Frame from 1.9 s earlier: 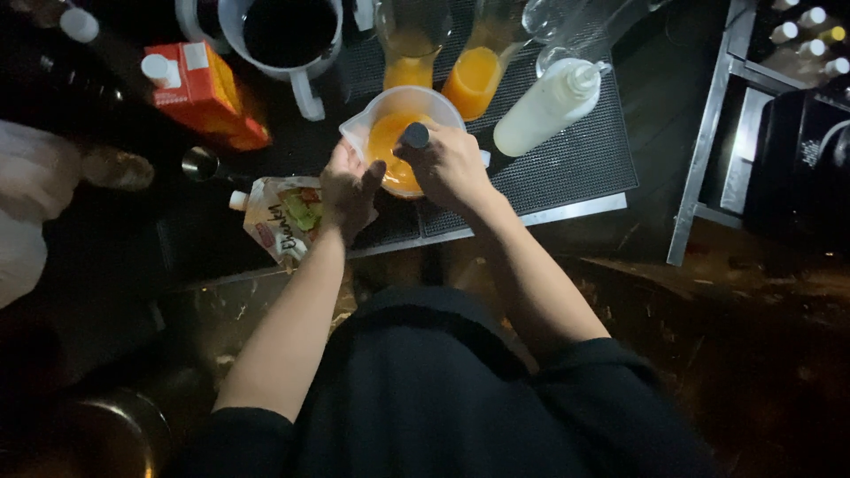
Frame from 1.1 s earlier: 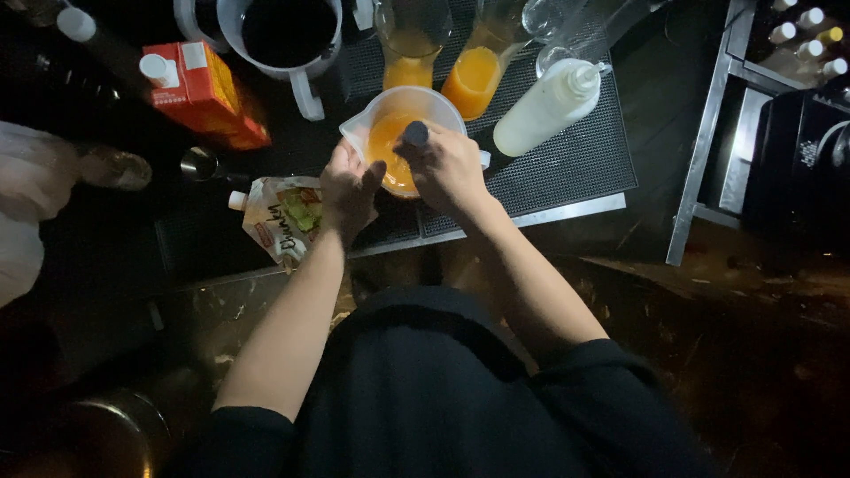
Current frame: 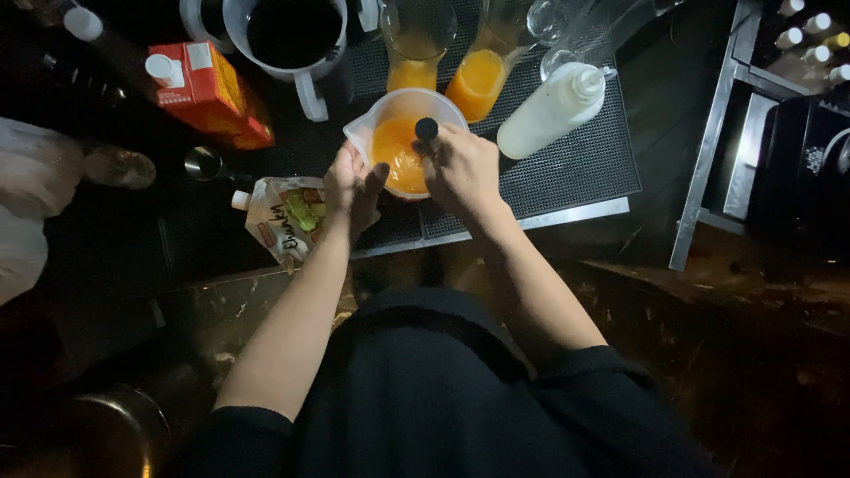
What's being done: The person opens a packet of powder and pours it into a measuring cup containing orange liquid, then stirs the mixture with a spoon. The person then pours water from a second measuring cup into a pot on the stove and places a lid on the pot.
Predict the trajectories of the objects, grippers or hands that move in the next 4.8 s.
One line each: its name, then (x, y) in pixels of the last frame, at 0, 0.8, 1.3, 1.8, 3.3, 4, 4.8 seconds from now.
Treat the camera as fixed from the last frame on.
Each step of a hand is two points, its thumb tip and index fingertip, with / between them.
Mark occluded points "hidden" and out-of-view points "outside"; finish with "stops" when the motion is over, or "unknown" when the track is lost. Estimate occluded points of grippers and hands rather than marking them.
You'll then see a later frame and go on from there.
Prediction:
long bar spoon with round flat end: (420, 146) (417, 148) (413, 159) (418, 147) (421, 139) (421, 131) (423, 127)
left hand: (394, 156)/(365, 127) (391, 156)/(366, 126) (391, 154)/(365, 126) (386, 159)/(361, 130) (384, 167)/(370, 139) (380, 166)/(351, 138) (400, 165)/(366, 113)
right hand: (417, 141)/(427, 151) (411, 148)/(420, 156) (408, 157)/(413, 167) (422, 148)/(425, 157) (417, 135)/(427, 142) (420, 129)/(428, 136) (417, 115)/(430, 122)

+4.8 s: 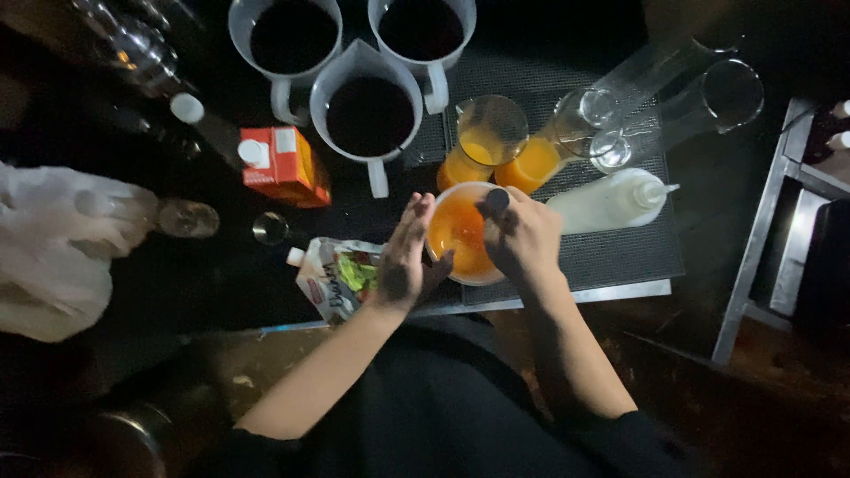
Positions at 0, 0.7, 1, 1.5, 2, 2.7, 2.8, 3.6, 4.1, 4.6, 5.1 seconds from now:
long bar spoon with round flat end: (483, 218) (480, 223) (482, 242) (480, 229) (498, 220) (488, 238) (489, 229) (494, 237) (492, 229) (489, 222) (482, 235)
left hand: (456, 248)/(430, 200) (447, 246)/(428, 202) stops
right hand: (480, 207)/(490, 213) (488, 221)/(490, 211) (488, 237)/(484, 236) (486, 228)/(493, 236) (497, 220)/(499, 226) (482, 227)/(491, 234) (489, 225)/(498, 234) (491, 220)/(494, 230) (492, 223)/(496, 225) (484, 221)/(491, 229) (479, 231)/(482, 239)

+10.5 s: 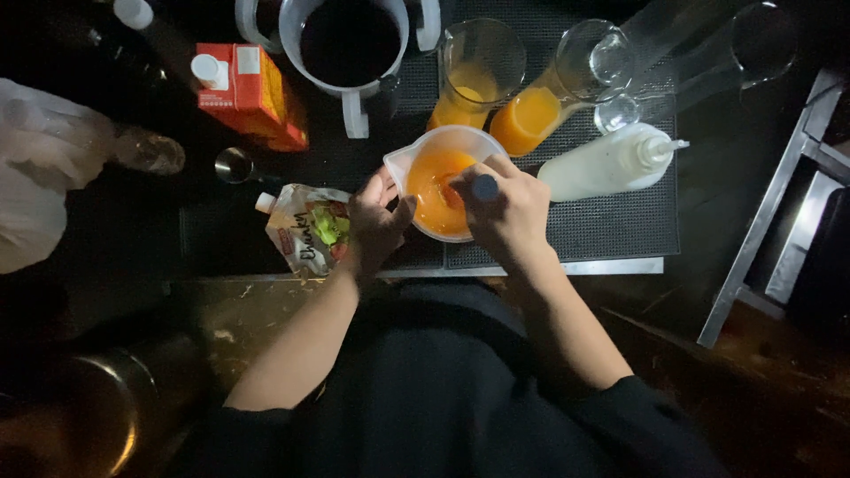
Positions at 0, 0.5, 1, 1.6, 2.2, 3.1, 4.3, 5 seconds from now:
translucent measuring cup with orange liquid: (448, 182) (447, 183) (447, 184) (456, 182) (450, 182) (447, 186) (450, 186) (457, 203)
long bar spoon with round flat end: (464, 185) (461, 184) (466, 179) (469, 181) (461, 189) (480, 179) (480, 198) (492, 222)
left hand: (418, 197)/(403, 161) (417, 197)/(402, 161) (417, 196)/(404, 162) (432, 196)/(412, 162) (419, 199)/(406, 165) (414, 200)/(405, 165) (421, 200)/(405, 159) (417, 201)/(417, 173)
right hand: (459, 180)/(470, 190) (463, 179)/(466, 189) (463, 170)/(471, 182) (462, 173)/(476, 180) (460, 183)/(470, 195) (479, 175)/(481, 187) (480, 177)/(489, 193) (496, 224)/(508, 193)

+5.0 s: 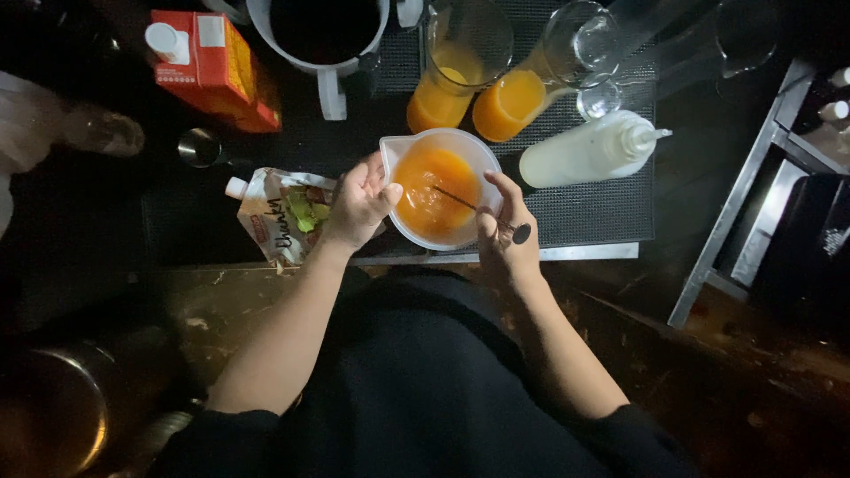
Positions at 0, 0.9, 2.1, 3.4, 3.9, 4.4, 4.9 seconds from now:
translucent measuring cup with orange liquid: (440, 189) (266, 469) outside outside outside outside outside
long bar spoon with round flat end: (475, 208) (343, 448) outside outside outside outside outside
left hand: (399, 187)/(399, 157) outside/(223, 423) outside outside outside outside outside
right hand: (480, 211)/(491, 180) (340, 477)/(363, 438) outside outside outside outside outside

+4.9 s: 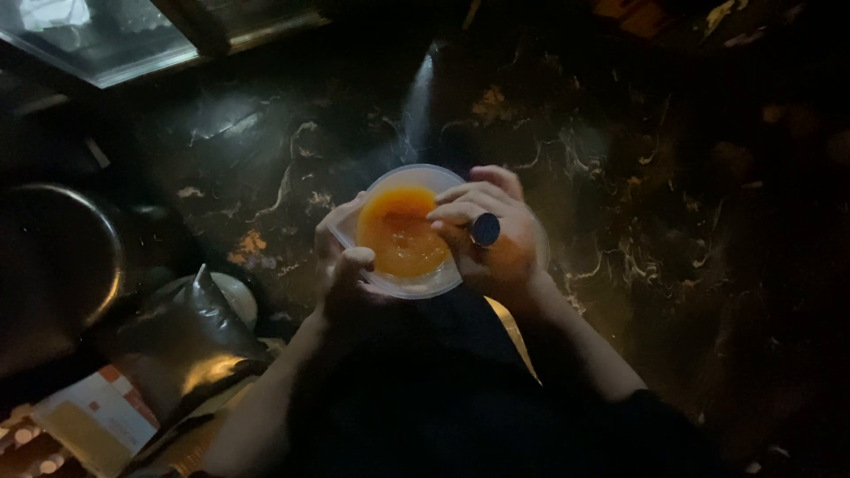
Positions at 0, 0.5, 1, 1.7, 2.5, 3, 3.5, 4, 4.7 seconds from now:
translucent measuring cup with orange liquid: (409, 231) (400, 12) outside outside outside outside outside outside outside
long bar spoon with round flat end: (446, 223) (432, 17) outside outside outside outside outside outside outside
left hand: (415, 261)/(371, 244) (369, 47)/(348, 1) outside outside outside outside outside outside outside
right hand: (430, 226)/(432, 223) (420, 24)/(426, 25) outside outside outside outside outside outside outside

